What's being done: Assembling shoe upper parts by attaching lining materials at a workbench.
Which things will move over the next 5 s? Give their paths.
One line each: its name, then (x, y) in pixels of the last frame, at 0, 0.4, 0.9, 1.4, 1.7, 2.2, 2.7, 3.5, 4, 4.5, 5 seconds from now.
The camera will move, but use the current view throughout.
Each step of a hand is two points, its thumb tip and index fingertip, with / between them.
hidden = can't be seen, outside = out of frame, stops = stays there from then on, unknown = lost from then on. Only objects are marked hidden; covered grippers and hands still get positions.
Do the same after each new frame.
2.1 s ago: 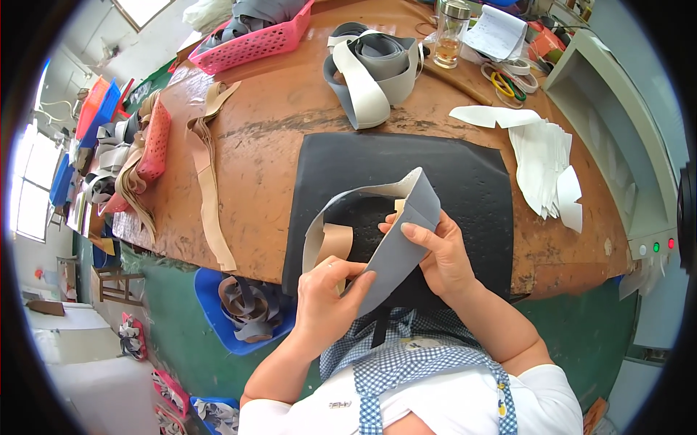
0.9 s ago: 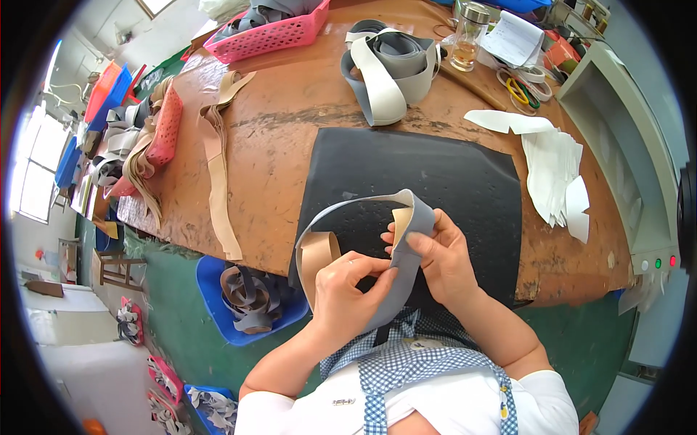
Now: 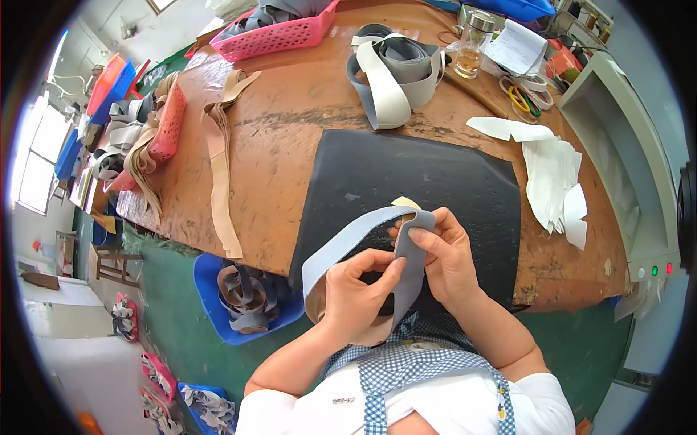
gray-blue shoe upper with tan lining: (405, 241) (407, 242) (402, 240) (403, 174) (378, 193) (413, 214) (401, 225) (357, 241) (348, 238) (355, 230) (355, 229)
left hand: (399, 264)/(397, 257) (400, 262)/(398, 257) (400, 254)/(396, 253) (359, 265)/(360, 257) (397, 257)/(403, 234) (380, 218)/(390, 199) (375, 224)/(403, 226) (331, 232)/(358, 221) (349, 259)/(353, 231) (371, 265)/(369, 237) (374, 261)/(369, 235)
right hand: (417, 232)/(424, 223) (417, 228)/(420, 220) (410, 229)/(424, 224) (434, 87)/(435, 82) (406, 269)/(399, 212) (432, 267)/(436, 250) (422, 294)/(430, 277) (396, 278)/(405, 268) (386, 275)/(399, 266) (387, 279)/(403, 261) (388, 281)/(403, 271)

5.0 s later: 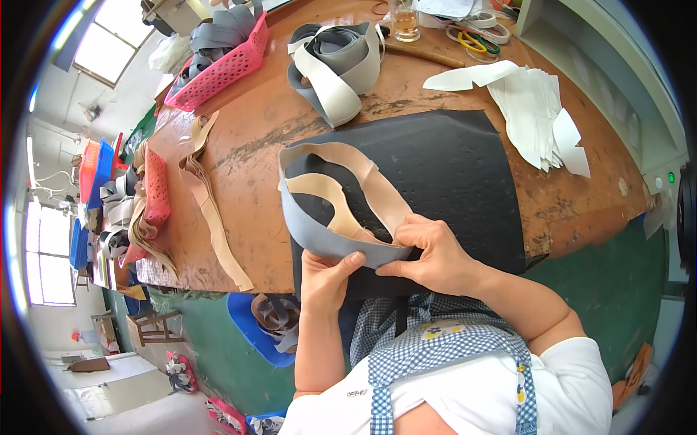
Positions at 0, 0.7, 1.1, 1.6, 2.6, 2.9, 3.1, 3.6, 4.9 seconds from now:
gray-blue shoe upper with tan lining: (335, 235) (342, 232) (347, 231) (348, 228) (349, 226) (353, 243) (355, 241) (351, 246) (348, 237)
left hand: (363, 260)/(351, 237) (372, 247)/(365, 237) (363, 244)/(361, 237) (358, 243)/(354, 230) (358, 246)/(359, 235) (351, 258)/(364, 246) (371, 265)/(376, 249) (365, 283)/(356, 249) (356, 253)/(353, 238)
right hand: (383, 275)/(397, 260) (387, 263)/(400, 260) (396, 260)/(409, 258) (392, 255)/(402, 253) (388, 253)/(391, 250) (387, 268)/(385, 244) (389, 274)/(384, 253) (388, 265)/(387, 242) (383, 266)/(389, 269)

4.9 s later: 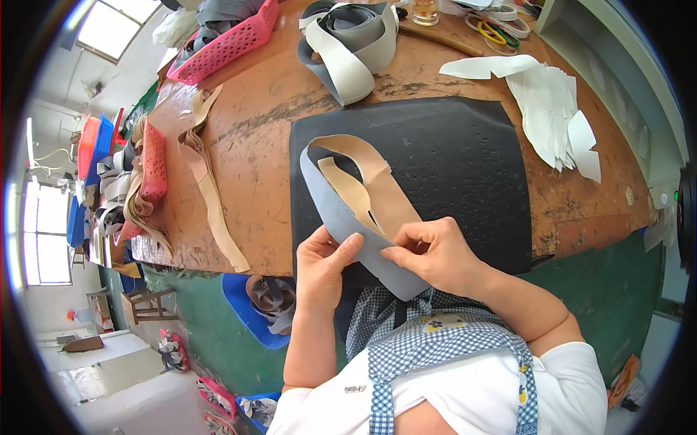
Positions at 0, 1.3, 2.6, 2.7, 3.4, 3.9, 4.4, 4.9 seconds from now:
gray-blue shoe upper with tan lining: (353, 222) (355, 223) (455, 216) (449, 221) (416, 187) (438, 228) (427, 217) (436, 232)
left hand: (360, 239)/(358, 223) (357, 234)/(356, 225) (459, 245)/(459, 231) (460, 243)/(459, 229) (475, 218)/(474, 190) (444, 249)/(445, 240) (453, 235)/(449, 234) (451, 247)/(461, 229)
right hand: (387, 254)/(393, 257) (378, 242)/(381, 238) (523, 225)/(526, 210) (502, 251)/(501, 234) (482, 236)/(477, 208) (476, 246)/(480, 225) (475, 232)/(479, 225) (479, 236)/(480, 225)

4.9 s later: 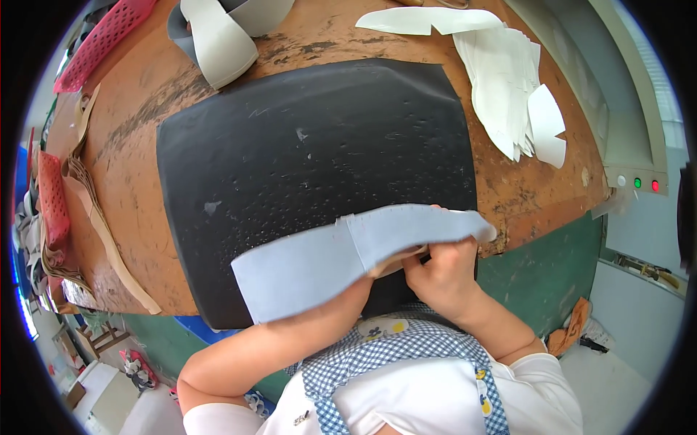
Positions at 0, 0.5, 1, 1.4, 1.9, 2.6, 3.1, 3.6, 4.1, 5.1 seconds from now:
gray-blue shoe upper with tan lining: (354, 246) (360, 244) (360, 233) (360, 230) (368, 229) (377, 234) (375, 230) (298, 227) (309, 221) (302, 211)
left hand: (376, 263)/(387, 240) (353, 287)/(385, 246) (357, 293)/(371, 254) (390, 278)/(400, 230) (401, 292)/(393, 235) (408, 287)/(417, 228) (412, 281)/(416, 225) (353, 298)/(345, 257) (367, 308)/(352, 252) (380, 301)/(368, 232)
right hand: (411, 243)/(412, 232) (438, 252)/(435, 240) (431, 230)/(436, 224) (440, 227)/(444, 220) (445, 221)/(451, 218) (464, 221)/(470, 218) (465, 212)/(467, 210) (371, 238)/(377, 232) (389, 224)/(395, 222) (399, 215)/(407, 220)

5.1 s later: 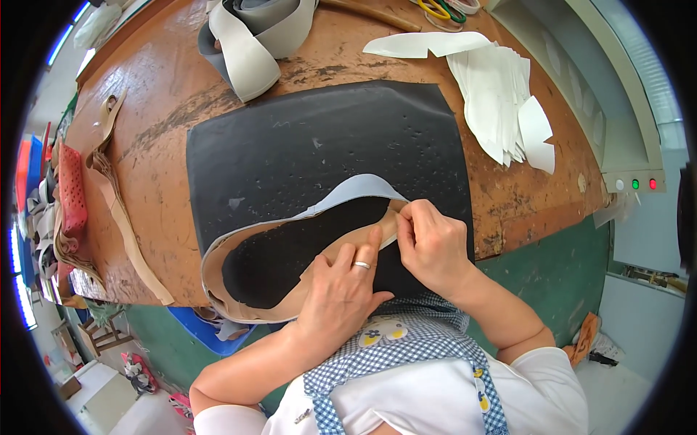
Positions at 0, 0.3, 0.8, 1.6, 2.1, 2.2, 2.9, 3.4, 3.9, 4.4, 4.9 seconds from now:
gray-blue shoe upper with tan lining: (316, 211) (315, 214) (325, 199) (341, 233) (339, 230) (340, 229) (337, 227) (338, 227) (337, 227) (338, 227) (330, 226)
left hand: (384, 298)/(373, 231) (397, 290)/(383, 223) (359, 270)/(371, 231) (378, 281)/(390, 237) (392, 274)/(392, 230) (388, 273)/(398, 231) (387, 278)/(394, 229) (386, 280)/(391, 230) (387, 280)/(392, 230) (387, 281)/(391, 232) (385, 272)/(397, 221)
right hand: (401, 216)/(408, 220) (404, 215)/(416, 220) (419, 214)/(407, 200) (421, 238)/(413, 227) (418, 228)/(413, 215) (419, 230)/(413, 221) (415, 235)/(407, 221) (420, 240)/(405, 226) (432, 240)/(413, 225) (427, 240)/(408, 220) (437, 234)/(412, 223)

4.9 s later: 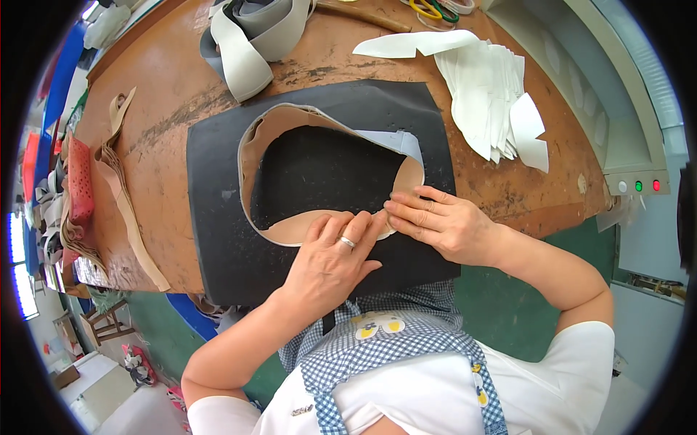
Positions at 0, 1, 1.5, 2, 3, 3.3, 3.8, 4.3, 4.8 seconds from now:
gray-blue shoe upper with tan lining: (316, 219) (318, 224) (330, 279) (252, 162) (323, 258) (325, 252) (332, 244) (331, 244) (311, 234)
left hand: (370, 266)/(380, 215) (386, 258)/(394, 222) (262, 191)/(210, 148) (242, 180)/(235, 156) (246, 152)/(245, 158) (275, 164)/(257, 166) (273, 163)/(263, 162) (265, 163)/(257, 163) (266, 168)/(253, 164)
right hand: (423, 229)/(396, 217) (375, 137)/(374, 93) (293, 133)/(300, 131) (263, 147)/(249, 143) (273, 169)/(264, 168) (280, 143)/(276, 138) (285, 148)/(288, 145) (267, 150)/(270, 145) (283, 144)/(279, 140)

